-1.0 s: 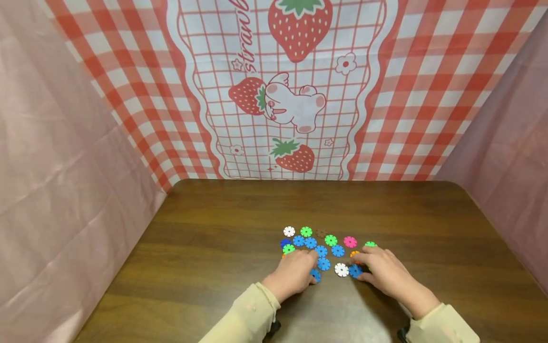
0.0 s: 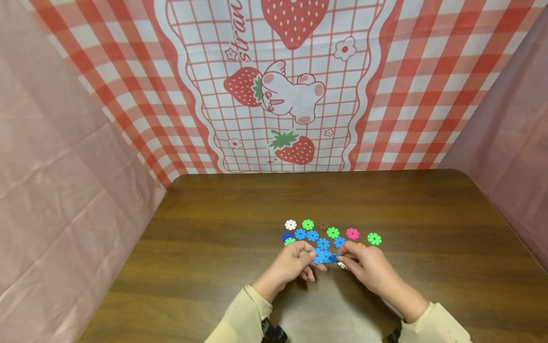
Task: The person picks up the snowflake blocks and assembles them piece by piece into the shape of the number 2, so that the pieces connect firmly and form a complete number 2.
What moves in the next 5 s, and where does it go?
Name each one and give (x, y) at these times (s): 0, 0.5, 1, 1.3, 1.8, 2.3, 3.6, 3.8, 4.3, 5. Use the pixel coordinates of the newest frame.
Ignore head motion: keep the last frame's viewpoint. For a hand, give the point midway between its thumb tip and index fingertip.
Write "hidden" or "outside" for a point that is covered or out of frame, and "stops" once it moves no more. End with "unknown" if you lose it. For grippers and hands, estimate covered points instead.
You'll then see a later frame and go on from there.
blue snowflake block: (319, 257) (322, 262) (319, 266) (318, 268) (308, 263) (307, 262) (309, 269) (306, 269) hidden hidden
blue snowflake block: (334, 258) (330, 258) (324, 260) (322, 259) (314, 253) (314, 254) (314, 262) (309, 262) (298, 260) (282, 258)
blue snowflake block: (327, 257) hidden hidden hidden (325, 257) (330, 257) (323, 257) (320, 255) (289, 248) (293, 250)
left hand: (322, 255) (326, 259) (329, 257) (329, 261) (318, 253) (316, 253) (319, 260) (323, 255) (296, 248) (303, 249)
right hand: (343, 258) (339, 260) (331, 260) (329, 258) (329, 257) (333, 253) (325, 252) (322, 251) (310, 251) (316, 252)

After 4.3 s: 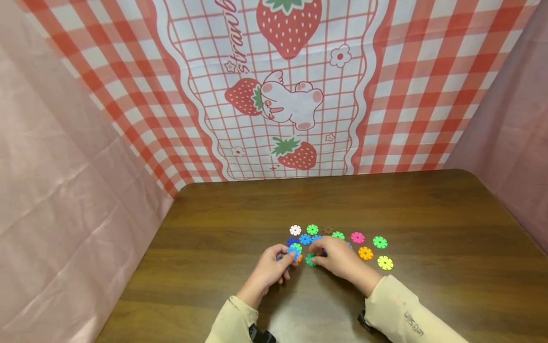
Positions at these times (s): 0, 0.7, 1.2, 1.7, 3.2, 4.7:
blue snowflake block: (302, 265) (287, 263) (296, 264) (297, 266) hidden hidden
blue snowflake block: (294, 253) (297, 256) (306, 257) (308, 260) (289, 265) (299, 260)
orange snowflake block: (299, 259) hidden hidden hidden (314, 262) (322, 256)
left hand: (301, 253) (307, 254) (316, 256) (320, 260) (306, 264) (316, 260)

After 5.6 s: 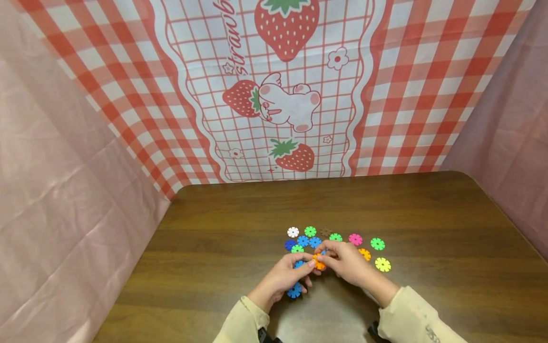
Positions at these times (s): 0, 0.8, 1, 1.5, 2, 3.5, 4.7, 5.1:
blue snowflake block: (294, 291) (292, 293) (296, 295) (300, 296) (300, 295) (292, 310) (303, 308) (307, 311)
blue snowflake block: hidden (293, 283) (297, 285) (301, 286) (301, 285) (291, 299) (301, 298) (304, 299)
blue snowflake block: (299, 265) (296, 273) (300, 276) (305, 277) (306, 276) (291, 288) (300, 287) (303, 289)
orange snowflake block: (319, 262) (307, 257) (311, 259) (316, 260) (316, 260) (297, 266) (303, 263) (306, 265)
white snowflake block: hidden (353, 270) (343, 269) (330, 259) (327, 258) (309, 266) (316, 261) (319, 262)
light green snowflake block: (297, 250) (297, 250) (297, 250) (297, 250) (297, 250) (297, 250) (325, 261) (326, 262)
left hand: (322, 262) (312, 255) (316, 252) (321, 253) (321, 254) (312, 265) (320, 261) (325, 264)
right hand: (321, 256) (356, 270) (347, 267) (337, 260) (335, 261) (313, 253) (329, 257) (329, 259)

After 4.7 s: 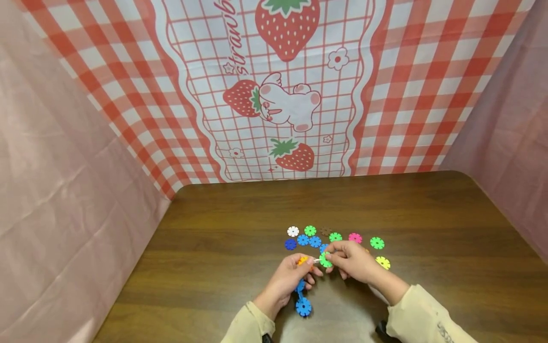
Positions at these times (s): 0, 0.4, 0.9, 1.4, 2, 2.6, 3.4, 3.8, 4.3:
blue snowflake block: (303, 307) (307, 310) (319, 317) (314, 317) (312, 309) (313, 311) (319, 313) stops
blue snowflake block: (301, 296) (304, 298) (312, 307) (306, 306) (304, 302) (306, 303) (311, 305) stops
blue snowflake block: (300, 286) (303, 288) (305, 296) (299, 296) (296, 293) (300, 293) (304, 294) (306, 292) (303, 296)
orange snowflake block: (303, 262) (306, 264) (310, 274) (305, 275) (295, 266) (298, 267) (302, 268) (303, 266) (304, 277)
white snowflake block: (316, 260) (318, 261) (314, 266) (308, 263) (302, 260) (306, 261) (310, 263) (310, 260) hidden
light green snowflake block: (325, 260) (326, 261) (323, 260) (317, 259) (308, 254) (314, 257) (318, 259) (318, 257) (309, 255)
blue snowflake block: (324, 248) (324, 248) (325, 249) (325, 250) (329, 253) (326, 256) (328, 258) (326, 256) (321, 256)

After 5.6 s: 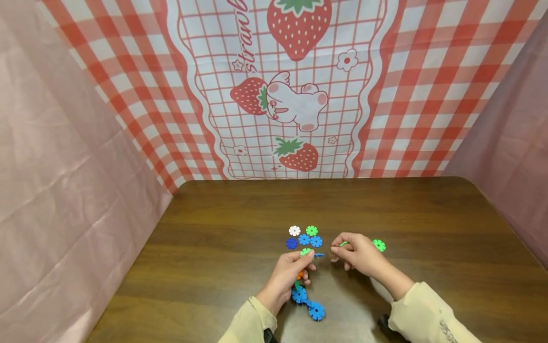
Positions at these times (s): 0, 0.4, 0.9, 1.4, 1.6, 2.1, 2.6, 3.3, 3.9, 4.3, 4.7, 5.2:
orange snowflake block: (301, 275) (303, 276) (300, 282) (294, 281) stops
light green snowflake block: (307, 252) (308, 253) (306, 257) (298, 257) (298, 257) (296, 256) (300, 259) stops
brown snowflake block: (334, 252) (331, 258) (328, 259) (320, 257) (321, 257) (317, 254) (322, 258) (319, 258) (321, 260) (321, 259) (320, 258) (323, 262)
blue snowflake block: (317, 241) (317, 241) (317, 241) (329, 254) (333, 258) (333, 253) (331, 256) (328, 256) (330, 259) stops
blue snowflake block: (350, 247) (350, 247) (350, 247) (350, 247) (350, 247) (350, 247) (350, 247) (350, 247) (352, 253) (351, 254) (345, 255) (342, 260)
right hand: (336, 248) (334, 254) (329, 249) (332, 249) (336, 258) (337, 251) (336, 257) (348, 250) (356, 253) (356, 253) (349, 251) (346, 257)

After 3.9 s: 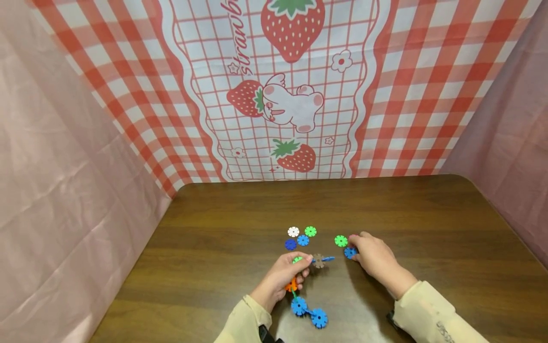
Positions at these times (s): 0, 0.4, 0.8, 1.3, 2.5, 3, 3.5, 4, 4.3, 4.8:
blue snowflake block: (350, 252) (349, 254) (343, 255) (340, 260) (339, 260) (334, 255) (334, 255) (335, 250) (335, 250) (330, 251)
light green snowflake block: (341, 241) (341, 241) (341, 241) (341, 241) (344, 248) (346, 252) (345, 252) (345, 246) (345, 247) (340, 248)
left hand: (318, 259) (318, 258) (317, 258) (319, 261) (317, 260) (313, 257) (312, 256) (316, 256) (317, 256) (333, 256)

